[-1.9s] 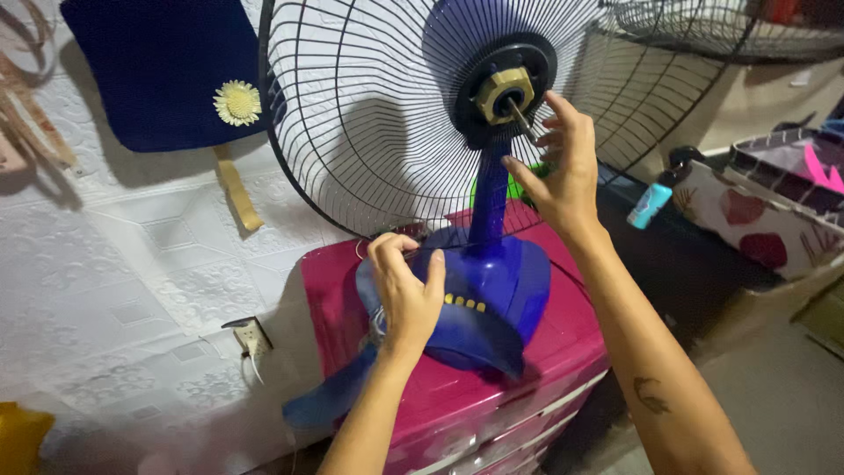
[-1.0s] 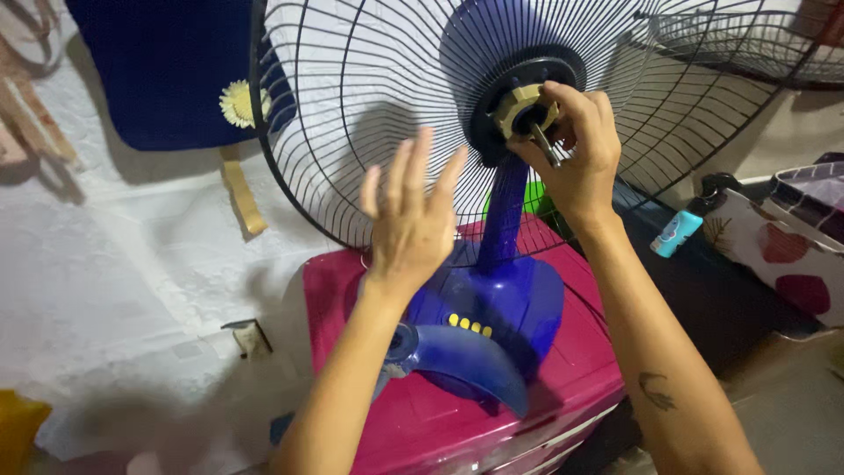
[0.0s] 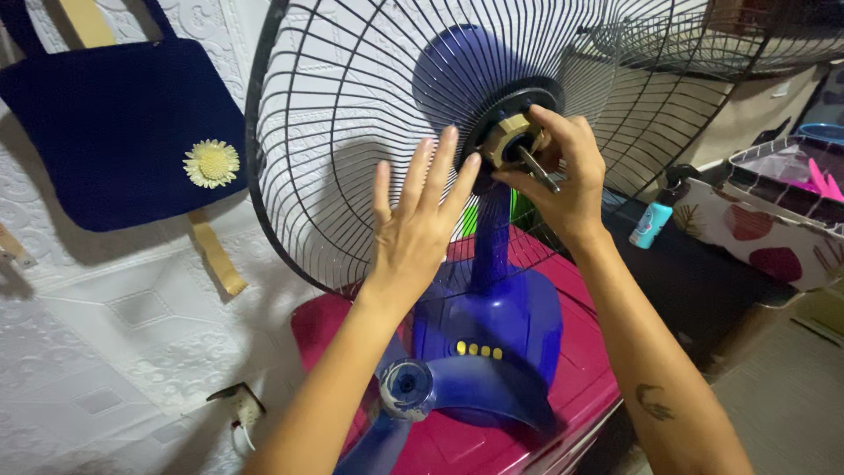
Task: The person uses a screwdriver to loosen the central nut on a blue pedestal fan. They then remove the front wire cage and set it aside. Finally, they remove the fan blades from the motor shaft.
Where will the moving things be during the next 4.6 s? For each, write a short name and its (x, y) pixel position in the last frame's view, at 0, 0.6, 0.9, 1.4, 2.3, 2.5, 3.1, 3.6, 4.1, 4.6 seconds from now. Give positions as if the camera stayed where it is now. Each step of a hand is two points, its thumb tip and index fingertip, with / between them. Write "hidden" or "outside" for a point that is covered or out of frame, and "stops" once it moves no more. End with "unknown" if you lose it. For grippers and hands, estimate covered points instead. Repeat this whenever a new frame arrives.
left hand: (446, 200)/(475, 154) (431, 220)/(458, 168) (380, 235)/(371, 211) (310, 220)/(289, 193) (305, 214)/(295, 186) (305, 213)/(295, 186) (308, 210)/(302, 183) (303, 214)/(295, 187) (307, 215)/(298, 185) (306, 220)/(289, 193)
right hand: (498, 175)/(536, 109) (500, 171)/(537, 109) (504, 168)/(538, 112) (500, 165)/(534, 111) (493, 164)/(535, 111) (499, 159)/(537, 110) (498, 162)/(534, 116) (491, 156)/(538, 119) (500, 174)/(556, 119) (493, 166)/(550, 147)

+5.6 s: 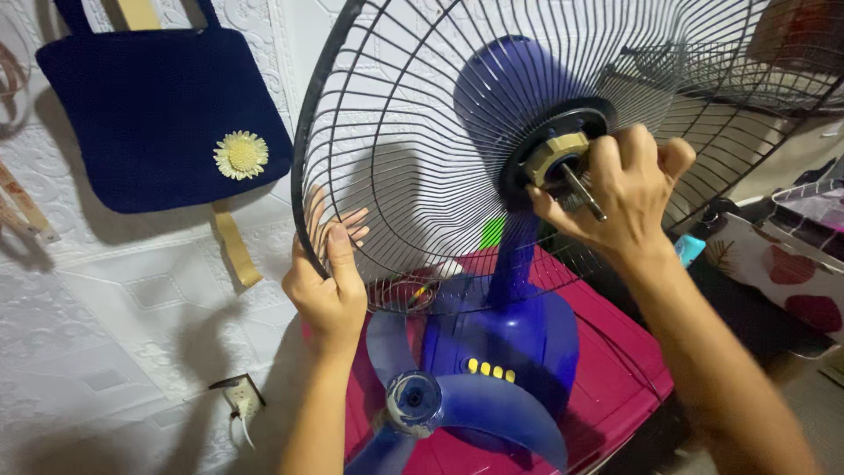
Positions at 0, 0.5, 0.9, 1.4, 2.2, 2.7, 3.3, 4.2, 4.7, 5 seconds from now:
left hand: (336, 228)/(323, 196) (334, 229)/(322, 197) (348, 227)/(333, 212) (522, 177)/(559, 130) (536, 168)/(544, 159) (531, 182)/(528, 171) (516, 207)/(526, 165) (503, 211)/(517, 166) stops
right hand: (536, 186)/(591, 159) (523, 185)/(588, 136) (530, 186)/(589, 146) (534, 192)/(599, 157) (550, 175)/(588, 149) (586, 165)/(572, 145) (528, 198)/(592, 151) (532, 171)/(588, 133) (569, 178)/(557, 141) (524, 193)/(596, 137)

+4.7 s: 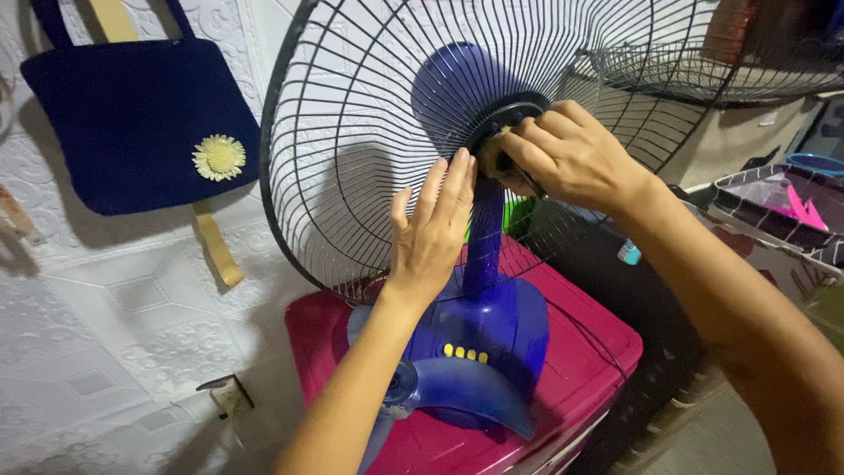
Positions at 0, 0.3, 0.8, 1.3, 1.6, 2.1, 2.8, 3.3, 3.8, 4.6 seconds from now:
left hand: (463, 199)/(467, 158) (459, 198)/(467, 154) (459, 201)/(464, 158) (463, 200)/(465, 157) (462, 201)/(467, 156) (458, 202)/(464, 159) (459, 200)/(469, 159) (463, 200)/(469, 157) (459, 203)/(467, 161) (468, 188)/(484, 144)
right hand: (520, 165)/(504, 131) (478, 180)/(535, 126) (473, 166)/(522, 136) (497, 183)/(505, 127) (499, 176)/(503, 133) (481, 157)/(530, 149) (505, 182)/(513, 133) (481, 185)/(540, 129) (483, 162)/(533, 138) (501, 176)/(540, 133)

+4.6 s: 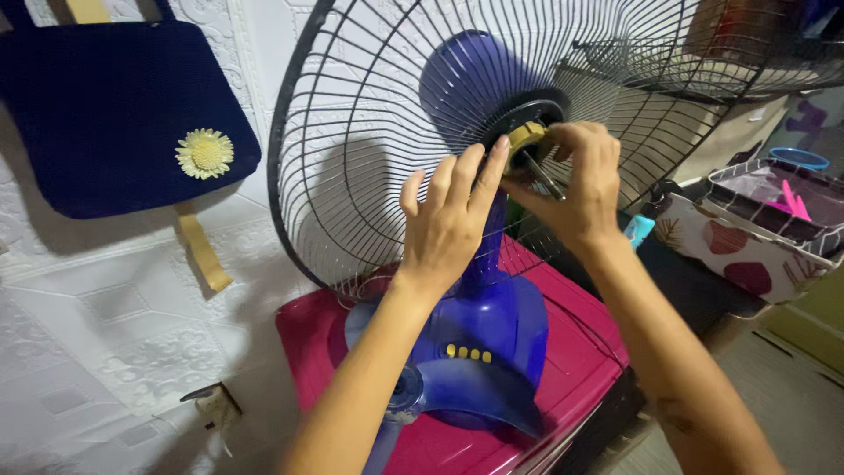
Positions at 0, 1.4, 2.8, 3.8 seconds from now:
left hand: (478, 188)/(497, 143) (493, 173)/(501, 144) (482, 181)/(495, 141) (481, 187)/(492, 146)
right hand: (509, 175)/(552, 131) (504, 178)/(557, 133) (492, 167)/(547, 145) (501, 155)/(543, 150)

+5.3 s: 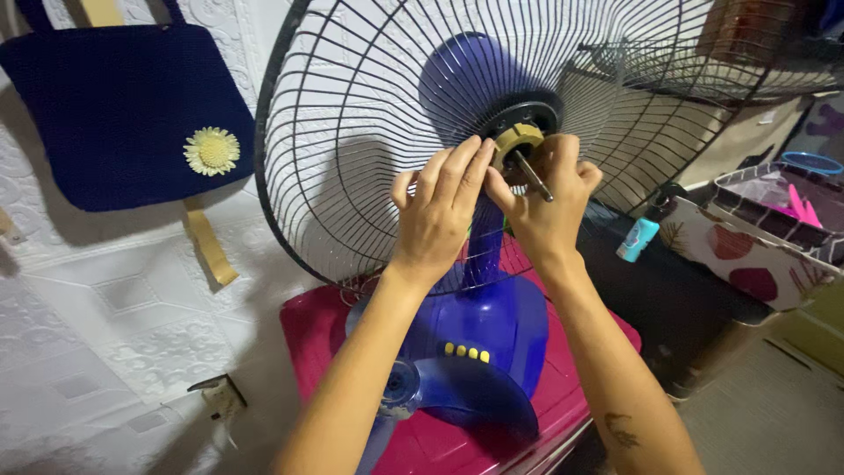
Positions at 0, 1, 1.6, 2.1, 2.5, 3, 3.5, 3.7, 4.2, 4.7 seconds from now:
left hand: (480, 181)/(487, 140) (488, 178)/(493, 151) (481, 178)/(493, 151) (486, 176)/(495, 141) (484, 181)/(492, 140) (477, 180)/(495, 141) (481, 181)/(498, 145) (481, 182)/(490, 157) (480, 184)/(493, 152) (482, 187)/(489, 170)
right hand: (489, 173)/(540, 148) (495, 191)/(548, 143) (524, 180)/(537, 129) (490, 166)/(546, 141) (497, 160)/(547, 135) (511, 177)/(544, 146) (490, 179)/(542, 141) (500, 180)/(547, 134) (496, 177)/(556, 144) (506, 180)/(541, 130)

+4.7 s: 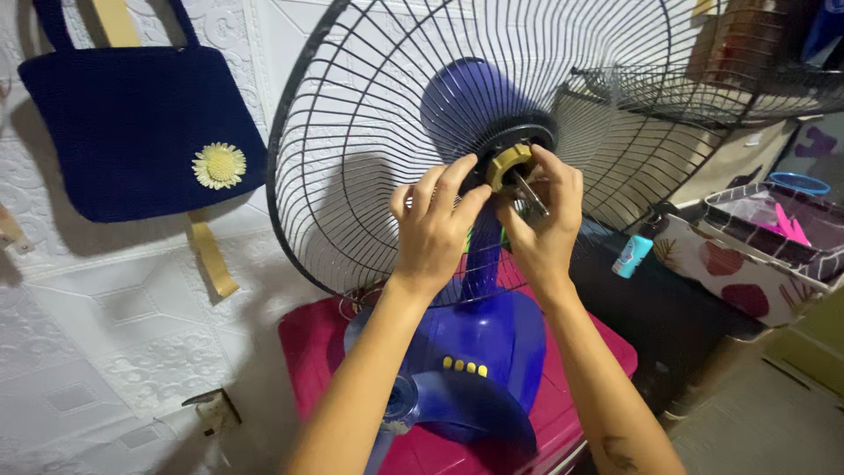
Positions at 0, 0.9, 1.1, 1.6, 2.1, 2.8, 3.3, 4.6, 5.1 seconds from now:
left hand: (478, 203)/(485, 186) (455, 202)/(467, 165) (454, 201)/(467, 164) (459, 207)/(471, 171) (458, 207)/(472, 171) (463, 210)/(473, 171) (458, 206)/(472, 170) (463, 208)/(487, 174) (467, 207)/(483, 171)
right hand: (501, 196)/(534, 150) (507, 194)/(534, 151) (528, 201)/(526, 150) (488, 181)/(540, 158) (482, 207)/(549, 148) (504, 202)/(529, 157) (490, 186)/(540, 155) (493, 204)/(559, 157) (485, 191)/(541, 164)

